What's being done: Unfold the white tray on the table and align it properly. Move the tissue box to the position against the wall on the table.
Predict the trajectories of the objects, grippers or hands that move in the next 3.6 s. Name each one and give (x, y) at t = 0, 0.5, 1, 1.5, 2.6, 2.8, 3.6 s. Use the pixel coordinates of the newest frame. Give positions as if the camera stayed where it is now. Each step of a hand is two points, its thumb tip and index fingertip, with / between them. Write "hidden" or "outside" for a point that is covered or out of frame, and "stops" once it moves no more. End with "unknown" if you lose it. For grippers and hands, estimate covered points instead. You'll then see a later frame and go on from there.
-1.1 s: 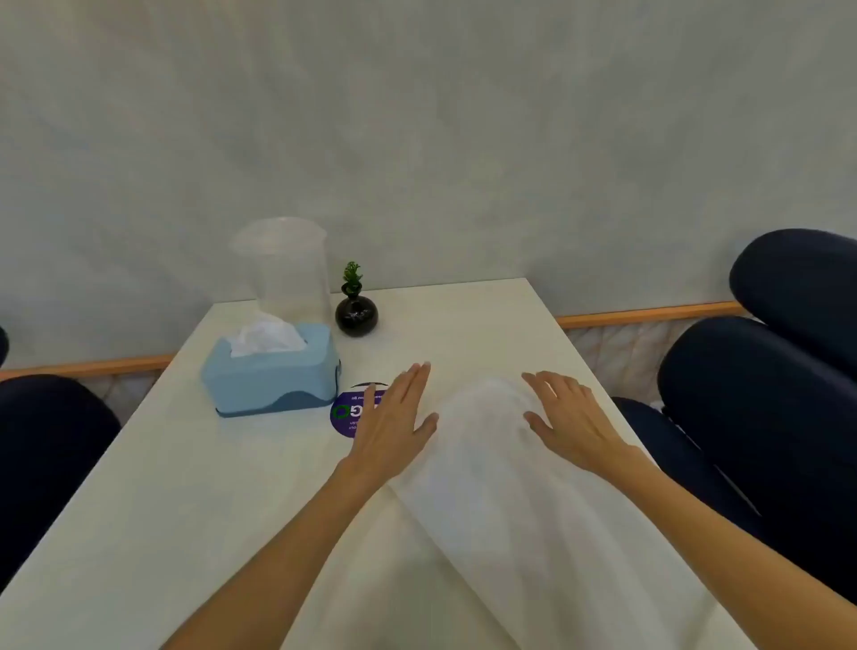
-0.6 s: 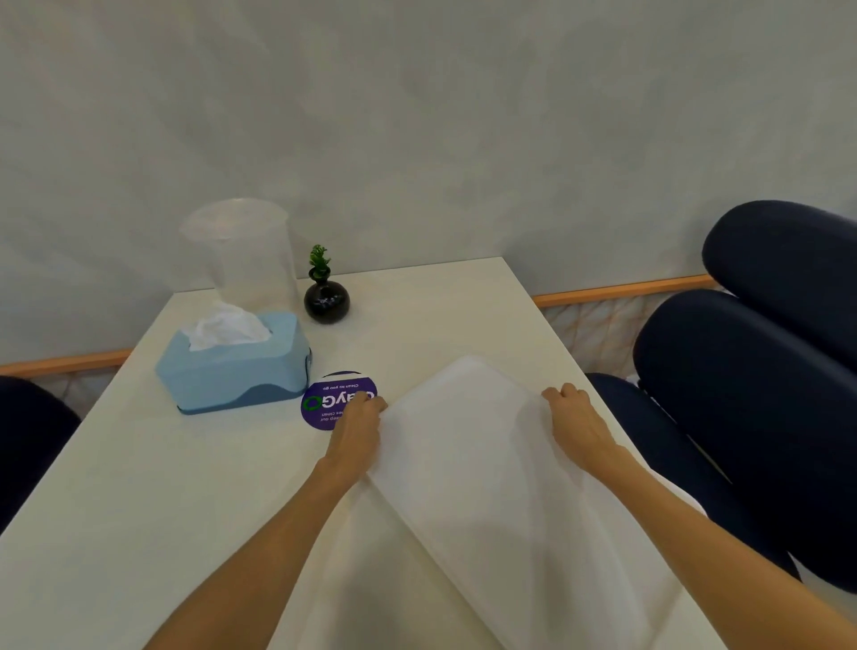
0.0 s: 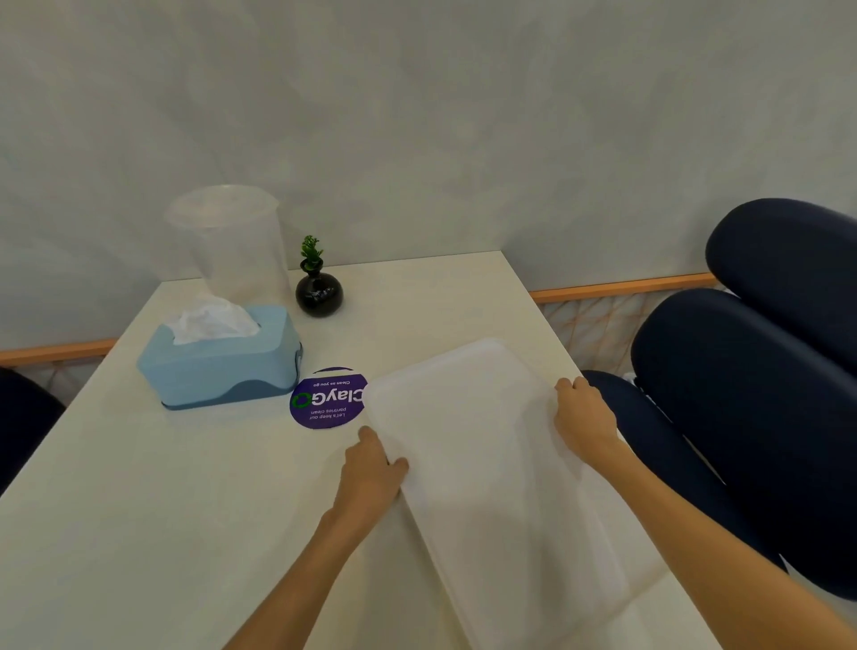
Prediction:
white rectangular tray: (502, 476) (505, 446) (507, 445) (520, 432) stops
light blue tissue box: (222, 358) (222, 358) (222, 358) (222, 358) (229, 353) (248, 339) (431, 269)
left hand: (399, 457)/(381, 449) (400, 403)/(395, 397) (404, 404)/(400, 400) (322, 341)/(319, 331) (162, 345)/(162, 362) (183, 339)/(187, 346) (394, 260)/(392, 271)
right hand: (560, 401)/(562, 384) (577, 393)/(582, 379) (581, 392)/(584, 378) (443, 349)/(440, 322) (270, 340)/(283, 343) (299, 327)/(304, 324) (464, 258)/(465, 262)

